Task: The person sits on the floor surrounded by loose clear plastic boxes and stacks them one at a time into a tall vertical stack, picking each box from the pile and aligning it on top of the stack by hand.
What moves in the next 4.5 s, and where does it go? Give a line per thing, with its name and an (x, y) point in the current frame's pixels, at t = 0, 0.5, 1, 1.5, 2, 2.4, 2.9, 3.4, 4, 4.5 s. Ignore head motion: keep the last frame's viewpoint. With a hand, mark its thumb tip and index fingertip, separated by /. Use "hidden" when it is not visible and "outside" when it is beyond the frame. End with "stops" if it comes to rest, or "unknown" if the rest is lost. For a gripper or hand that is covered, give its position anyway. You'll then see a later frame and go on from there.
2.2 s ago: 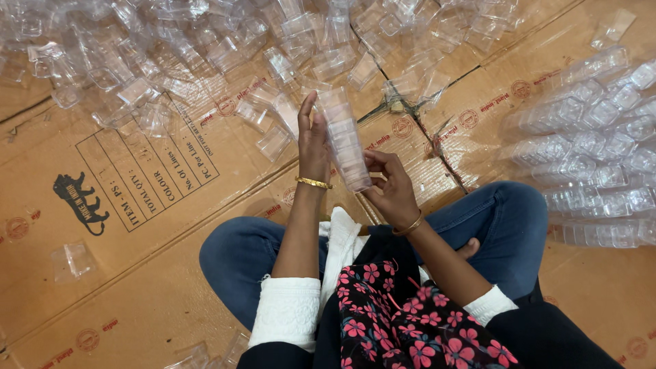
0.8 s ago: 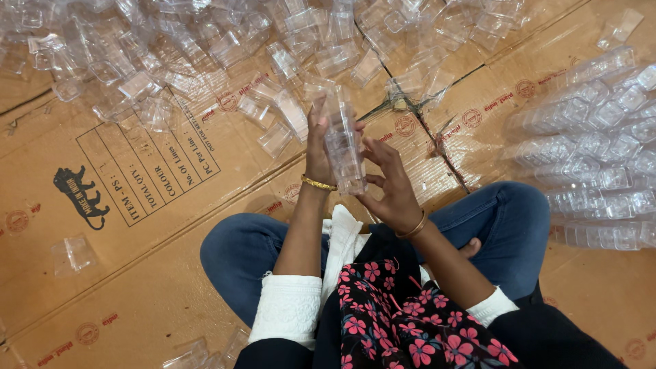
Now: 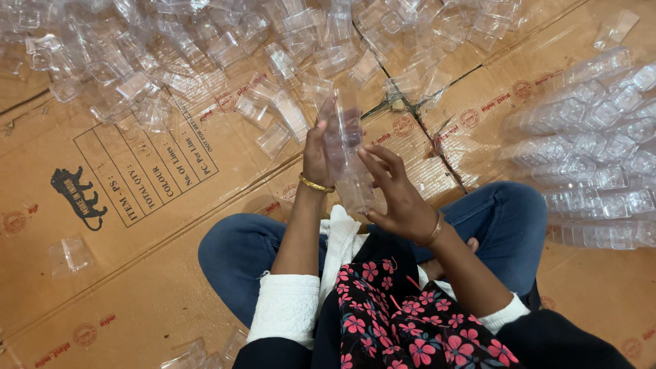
stack of clear plastic boxes: (348, 152) (358, 159) (351, 160) (355, 169) (367, 166) (390, 178) (502, 155) (533, 161) hidden hidden
heap of loose clear plastic boxes: (309, 29) (309, 29) (309, 29) (309, 29) (309, 29) (309, 29) (309, 29) (309, 29) (309, 29) outside
left hand: (322, 121)/(333, 93) (329, 119)/(347, 101) (323, 119)/(335, 102) (330, 119)/(334, 103) (351, 128)/(354, 113) (364, 142)/(366, 124) (334, 139)/(334, 126) (332, 144)/(329, 128) (209, 56)/(190, 37) outside
right hand: (365, 211)/(363, 152) (370, 208)/(369, 151) (370, 209)/(364, 157) (360, 221)/(370, 154) (363, 195)/(390, 126) (385, 188)/(396, 124) (468, 171)/(470, 144) (497, 155)/(506, 135) (500, 10)/outside outside

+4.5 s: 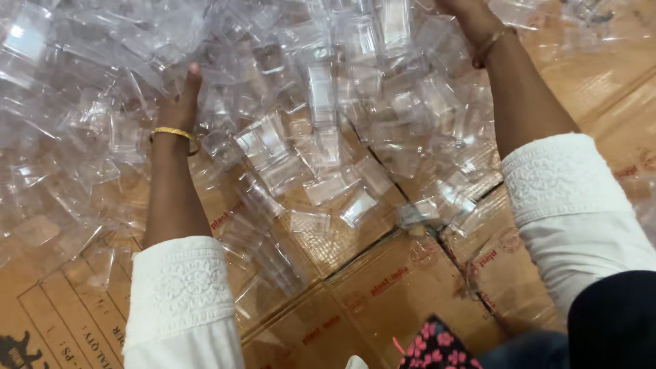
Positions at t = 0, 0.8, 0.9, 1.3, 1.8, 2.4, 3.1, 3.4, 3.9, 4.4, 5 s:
stack of clear plastic boxes: hidden hidden hidden hidden hidden (312, 276) (355, 287) (395, 328) (373, 349) (354, 315) (350, 287)
heap of loose clear plastic boxes: (328, 97) (347, 235) (356, 246) (388, 321) outside stops
left hand: (201, 66)/(173, 72) (223, 223)/(200, 209) (241, 240)/(213, 228) (294, 250)/(246, 220) (310, 284)/(272, 252) (312, 283)/(305, 257) (368, 302)/(349, 265) (405, 347)/(393, 280) (366, 317)/(387, 286) (335, 303)/(331, 250) (315, 277)/(305, 240)
right hand: outside (519, 125)/(526, 106) (491, 147)/(508, 121) (485, 212)/(490, 186) (470, 242)/(474, 220) (474, 276)/(510, 245) (425, 281)/(446, 254) (417, 326)/(416, 282) (470, 263)/(463, 253) (386, 367)/(376, 317) (372, 350)/(381, 302)

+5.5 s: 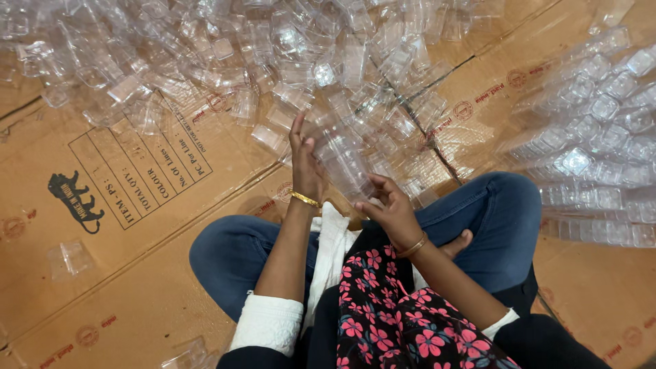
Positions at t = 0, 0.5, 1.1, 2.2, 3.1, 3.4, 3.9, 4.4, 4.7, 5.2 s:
stack of clear plastic boxes: (342, 156) (345, 160) (344, 159) (345, 160) (381, 183) (372, 190) (440, 140) (367, 181) (342, 179) (361, 188)
left hand: (313, 141)/(304, 113) (310, 133)/(313, 118) (310, 135)/(306, 117) (339, 142)/(308, 114) (379, 202)/(373, 146) (380, 202)/(367, 137) (159, 278)/(127, 257) (354, 195)/(351, 168) (337, 165)/(338, 146) (360, 166)/(359, 141)
right hand: (359, 206)/(367, 176) (364, 201)/(371, 171) (362, 202)/(370, 168) (357, 201)/(365, 160) (402, 158)/(411, 135) (384, 191)/(400, 152) (446, 147)/(480, 122) (370, 194)/(394, 153) (418, 155)/(423, 141) (385, 148)/(381, 142)

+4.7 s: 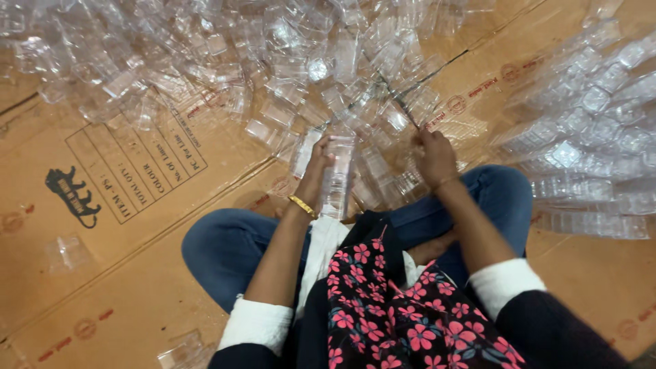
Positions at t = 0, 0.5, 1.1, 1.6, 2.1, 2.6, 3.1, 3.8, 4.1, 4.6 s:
stack of clear plastic boxes: (337, 174) (356, 183) (338, 160) (336, 145) (336, 150) (337, 150) (336, 150) (337, 151) (343, 155) (327, 163)
left hand: (331, 160)/(333, 141) (354, 160)/(354, 136) (320, 138)/(308, 115) (305, 133)/(292, 109) (317, 134)/(296, 106) (309, 141)/(291, 106) (318, 134)/(299, 107) (315, 139)/(301, 105) (315, 136)/(300, 106) (297, 135)/(302, 110)
right hand: (414, 150)/(418, 136) (380, 143)/(376, 138) (352, 204)/(350, 185) (354, 197)/(366, 167) (352, 197)/(365, 163) (352, 199)/(367, 170) (347, 199)/(370, 168) (358, 190)/(370, 167) (350, 194)/(374, 156) (340, 198)/(355, 157)

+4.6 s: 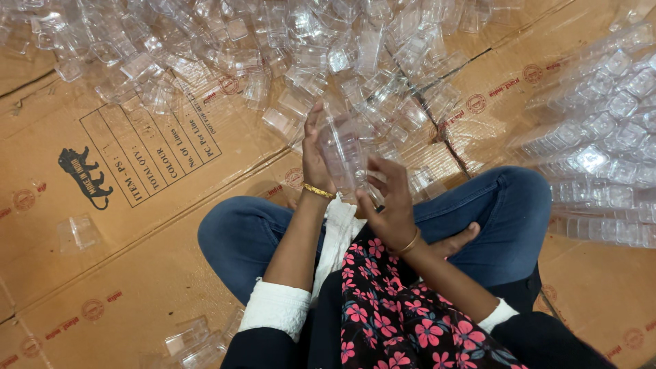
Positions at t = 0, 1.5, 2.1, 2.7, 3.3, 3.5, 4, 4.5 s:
stack of clear plastic boxes: (345, 156) (538, 160) hidden hidden hidden hidden hidden hidden
stack of clear plastic boxes: hidden hidden (353, 161) (355, 168) (344, 174) (340, 172) (348, 163) (344, 143)
left hand: (314, 126)/(320, 102) (319, 137)/(323, 126) (344, 147)/(342, 136) (364, 153)/(349, 124) (349, 153)/(336, 132) (338, 143)/(335, 126) (342, 134)/(337, 112) (328, 127)/(311, 103)
right hand: (354, 193)/(373, 151) (414, 152)/(409, 152) (382, 149)/(377, 153) (377, 131)/(376, 133) (365, 131)/(359, 124) (354, 137)/(347, 116) (377, 130)/(368, 126) (356, 196)/(359, 170)

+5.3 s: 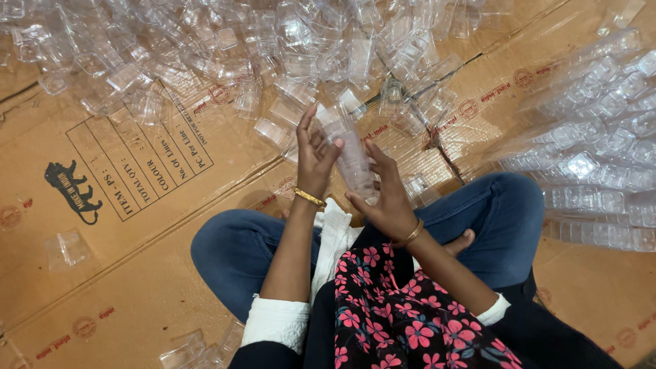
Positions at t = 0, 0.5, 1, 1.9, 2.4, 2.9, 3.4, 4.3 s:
stack of clear plastic boxes: (348, 156) (348, 150) (371, 163) (361, 155) (322, 169) (325, 195) (321, 153) (353, 143)
left hand: (341, 141)/(311, 107) (351, 155)/(333, 116) (366, 176)/(350, 124) (275, 167)/(264, 135) (315, 138)/(312, 124) (336, 171)/(335, 135) (309, 134)/(290, 106) (327, 133)/(312, 110)
right hand: (348, 196)/(370, 147) (408, 169)/(440, 127) (378, 161)/(400, 120) (355, 156)/(382, 116) (361, 170)/(363, 153) (340, 150)/(335, 147) (334, 206)/(329, 180) (358, 193)/(374, 169)

